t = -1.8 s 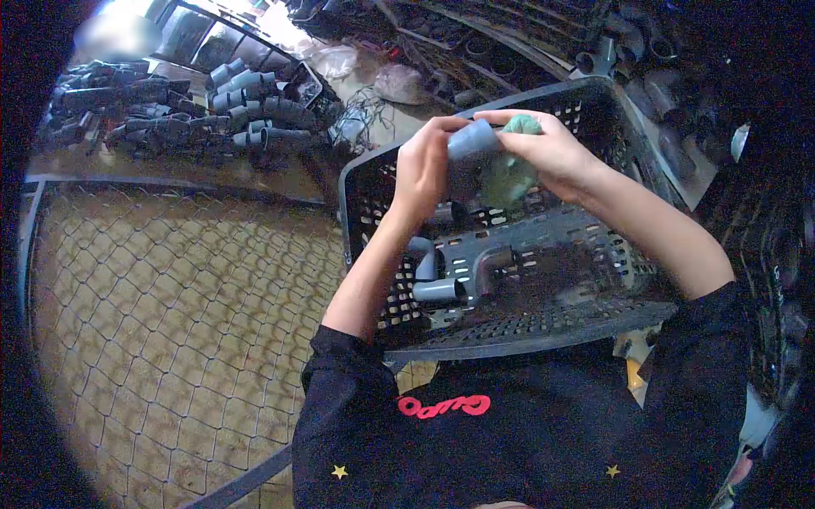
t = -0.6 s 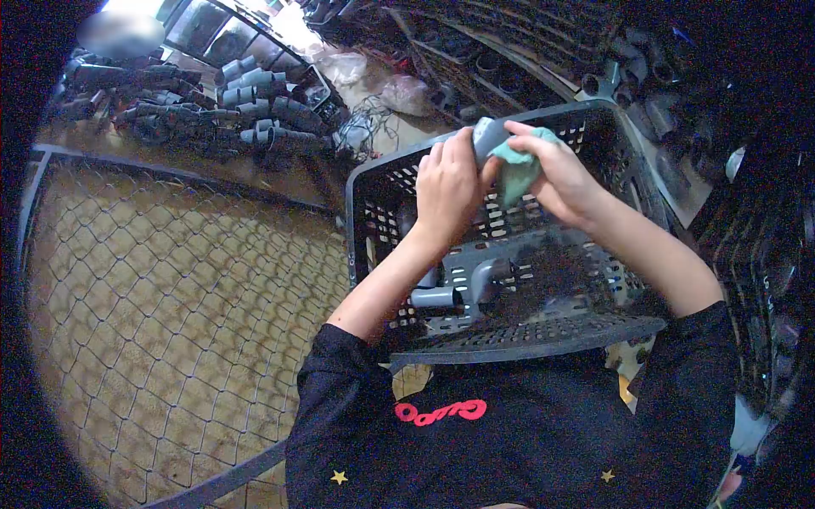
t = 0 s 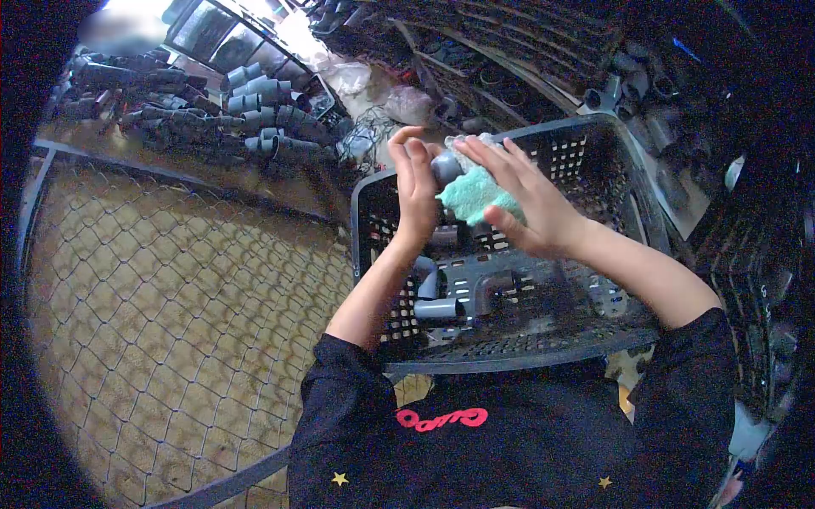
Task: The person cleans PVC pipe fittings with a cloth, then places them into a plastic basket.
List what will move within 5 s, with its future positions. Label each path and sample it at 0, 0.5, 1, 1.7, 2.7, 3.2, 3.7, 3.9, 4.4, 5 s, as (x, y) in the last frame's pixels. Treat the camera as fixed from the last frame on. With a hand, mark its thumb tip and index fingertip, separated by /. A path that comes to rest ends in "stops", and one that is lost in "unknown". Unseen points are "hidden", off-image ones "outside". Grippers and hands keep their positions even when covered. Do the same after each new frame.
grey PVC elbow fitting: (447, 167) (478, 202) hidden hidden (518, 134) (523, 130) (519, 156) (511, 140) (506, 155) (518, 146)
green cloth: (476, 195) (499, 216) (512, 200) (513, 192) (486, 173) (502, 180) (529, 196) (519, 176) (532, 195) (521, 175)
left hand: (409, 141)/(423, 132) (473, 200)/(468, 181) (484, 172)/(483, 163) (519, 208)/(511, 170) (467, 160)/(453, 144) (484, 194)/(497, 159) (511, 216)/(533, 188) (501, 193)/(523, 159) (513, 219)/(534, 199) (501, 196)/(518, 169)
right hand: (480, 219)/(471, 145) (490, 243)/(471, 164) (499, 243)/(470, 169) (501, 216)/(504, 132) (531, 128)/(497, 145) (539, 117)/(503, 131) (529, 128)/(502, 157) (525, 119)/(490, 158) (520, 118)/(490, 160) (528, 120)/(505, 155)

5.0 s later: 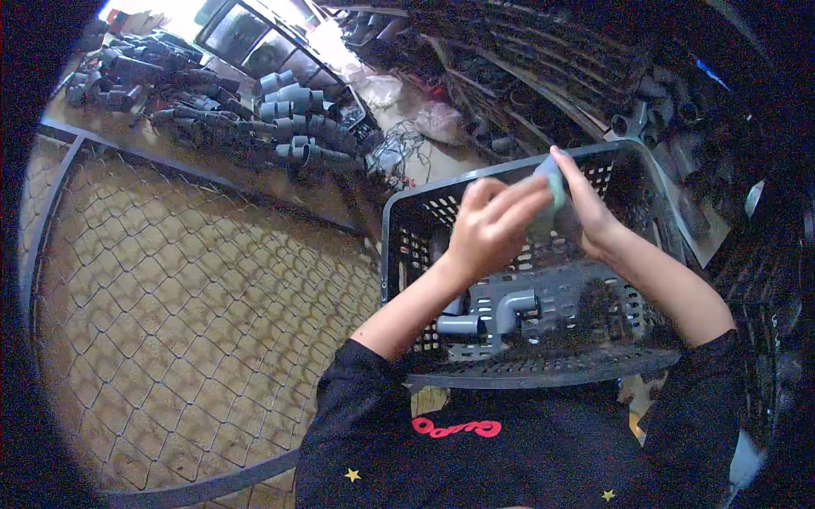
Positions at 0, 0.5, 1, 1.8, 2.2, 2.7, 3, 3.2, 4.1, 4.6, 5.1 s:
grey PVC elbow fitting: (548, 172) (546, 193) (530, 178) (556, 201) (552, 211) (548, 213) (551, 211) (564, 219) (546, 196) (571, 210) (554, 186)
green cloth: (549, 201) (568, 228) (543, 206) (531, 192) (529, 215) (573, 251) (580, 256) (540, 211) (572, 225) (550, 204) (565, 228)
left hand: (529, 220)/(547, 196) (545, 253)/(570, 240) (530, 224)/(543, 201) (522, 214)/(532, 177) (524, 234)/(528, 195) (544, 268)/(568, 252) (549, 266)/(578, 252) (532, 225)/(541, 199) (546, 243)/(569, 224) (532, 215)/(544, 186) (544, 241)/(564, 215)
right hand: (558, 147)/(534, 180) (543, 155)/(532, 186) (541, 152)/(525, 180) (556, 146)/(518, 193) (560, 161)/(501, 186) (551, 156)/(510, 200) (547, 155)/(535, 200) (548, 159)/(535, 201) (546, 154)/(519, 196) (561, 148)/(528, 182) (569, 146)/(528, 178)

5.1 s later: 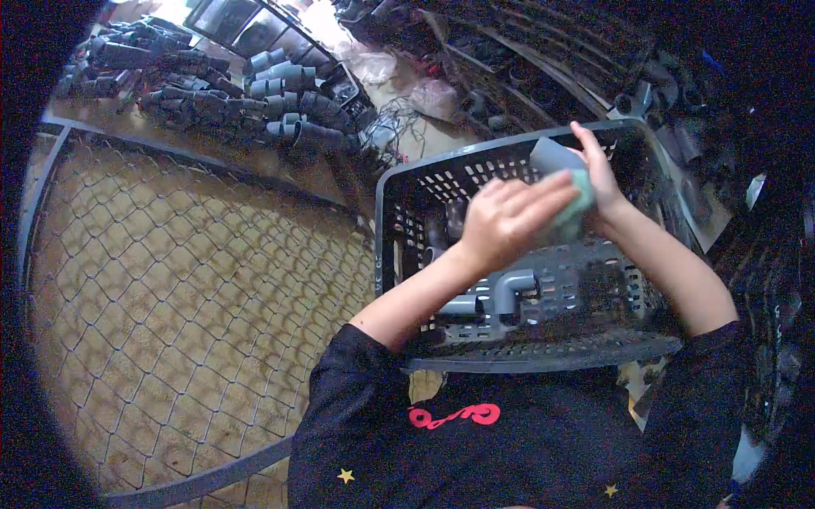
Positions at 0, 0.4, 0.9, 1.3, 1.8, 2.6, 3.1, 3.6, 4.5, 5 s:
grey PVC elbow fitting: (559, 160) (568, 161) (560, 155) (546, 144) (551, 152) (568, 167) (564, 182) (558, 194) stops
green cloth: (572, 204) (580, 213) (572, 212) (529, 173) (552, 194) (537, 168) (539, 173) (537, 175) (526, 157) (530, 162)
left hand: (549, 217)/(571, 190) (553, 229)/(585, 214) (544, 222)/(570, 199) (519, 186)/(534, 154) (541, 205)/(559, 175) (519, 185)/(533, 148) (523, 189)/(538, 155) (519, 189)/(538, 153) (507, 181)/(523, 139) (519, 191)/(525, 141)
right hand: (575, 120)/(532, 151) (576, 113)/(546, 143) (557, 120)/(546, 137) (553, 121)/(535, 140) (558, 120)/(539, 140) (564, 124)/(538, 152) (556, 144)/(534, 172) (541, 144)/(521, 171) (544, 142)/(521, 157) (553, 139)/(524, 158)

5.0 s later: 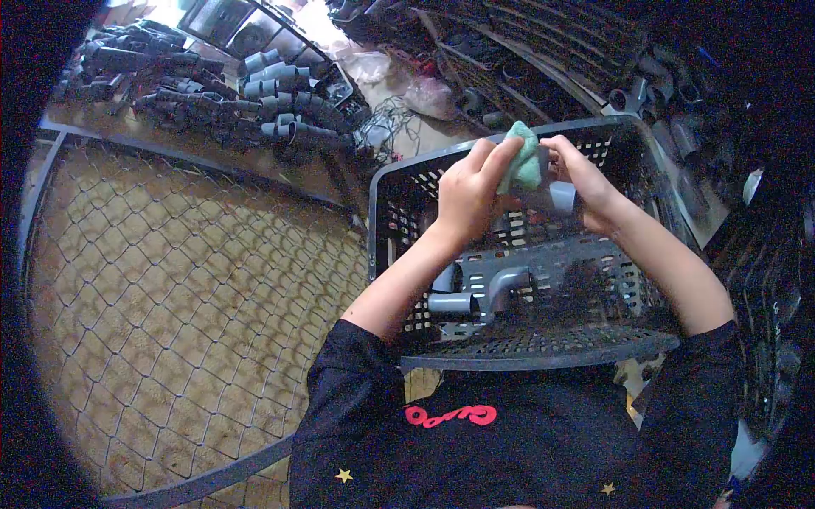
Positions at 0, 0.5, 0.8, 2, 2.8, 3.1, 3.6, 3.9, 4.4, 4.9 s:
grey PVC elbow fitting: (551, 187) (550, 154) (553, 148) (555, 153) (546, 155) (548, 191) (560, 162) (553, 165) (559, 184) (562, 183)
green cloth: (522, 159) (561, 198) (545, 174) (549, 197) (528, 179) (516, 166) (530, 181) (523, 157) (532, 179) (530, 178)
left hand: (512, 189)/(517, 139) (537, 216)/(558, 180) (530, 195)/(544, 157) (523, 205)/(552, 180) (518, 194)/(530, 159) (508, 189)/(519, 145) (520, 194)/(528, 158) (511, 179)/(520, 137) (516, 201)/(531, 157) (520, 200)/(530, 157)
right hand: (546, 136)/(517, 155) (565, 130)/(543, 142) (568, 122)/(544, 136) (564, 112)/(542, 137) (550, 116)/(532, 169) (541, 130)/(514, 170) (549, 118)/(516, 148) (549, 128)/(517, 151) (541, 133)/(514, 167) (557, 129)/(518, 162)

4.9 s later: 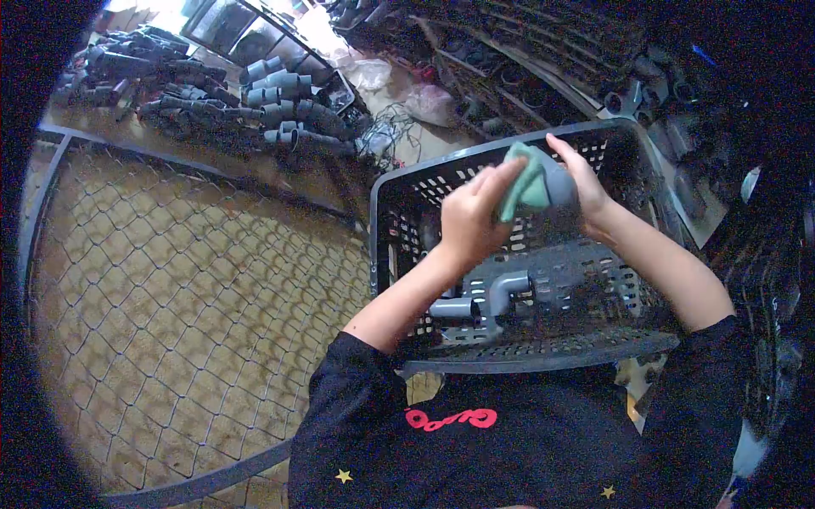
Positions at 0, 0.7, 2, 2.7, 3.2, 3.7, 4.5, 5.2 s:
grey PVC elbow fitting: (558, 186) (555, 180) (546, 173) (546, 177) (522, 146) (542, 164) (541, 157) (549, 161)
green cloth: (525, 182) (532, 189) (512, 159) (524, 174) (534, 181) (547, 206) (553, 210) (552, 220)
left hand: (516, 204)/(524, 161) (511, 202)/(533, 169) (500, 180)/(510, 133) (507, 194)/(526, 153) (522, 205)/(536, 161) (534, 218)/(565, 201) (539, 228)/(567, 205) (538, 232)/(562, 209)
right hand: (552, 133)/(513, 167) (554, 132)/(514, 165) (545, 138)/(515, 162) (543, 132)/(512, 158) (539, 135)/(520, 147) (546, 130)/(533, 155) (551, 116)/(537, 138) (543, 120)/(528, 156)

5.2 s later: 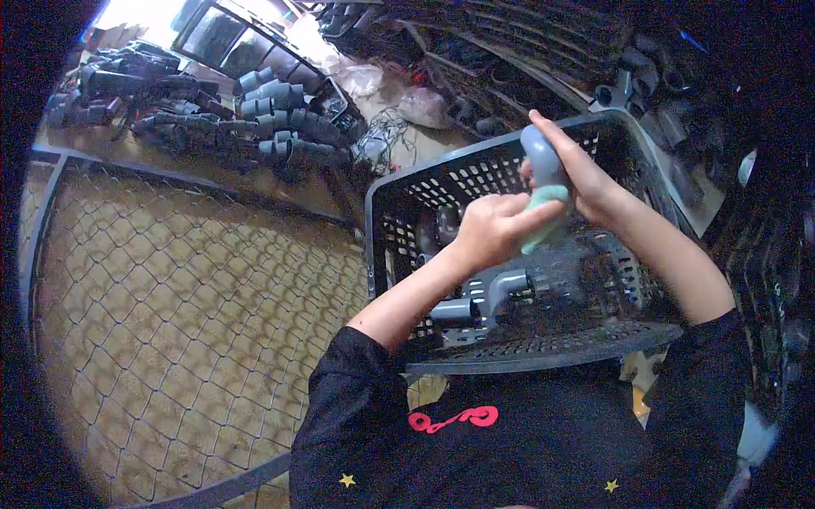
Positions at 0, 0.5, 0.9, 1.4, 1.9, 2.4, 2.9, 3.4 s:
grey PVC elbow fitting: (541, 158) (533, 161) (547, 153) (601, 125) (724, 196) (720, 201) (710, 185) (708, 180)
green cloth: (546, 218) (553, 220) (537, 208) (517, 182) (516, 197) (518, 208) (525, 208) (528, 201)
left hand: (533, 230)/(556, 206) (539, 239)/(559, 207) (527, 216)/(540, 179) (506, 204)/(528, 158) (509, 213)/(525, 168) (509, 223)/(529, 180) (518, 229)/(538, 181) (519, 226)/(532, 160)
right hand: (532, 117)/(520, 154) (528, 123)/(516, 157) (545, 107)/(518, 145) (580, 68)/(567, 122) (733, 191)/(730, 186) (716, 211)/(737, 208) (695, 179)/(727, 184) (716, 188)/(724, 172)

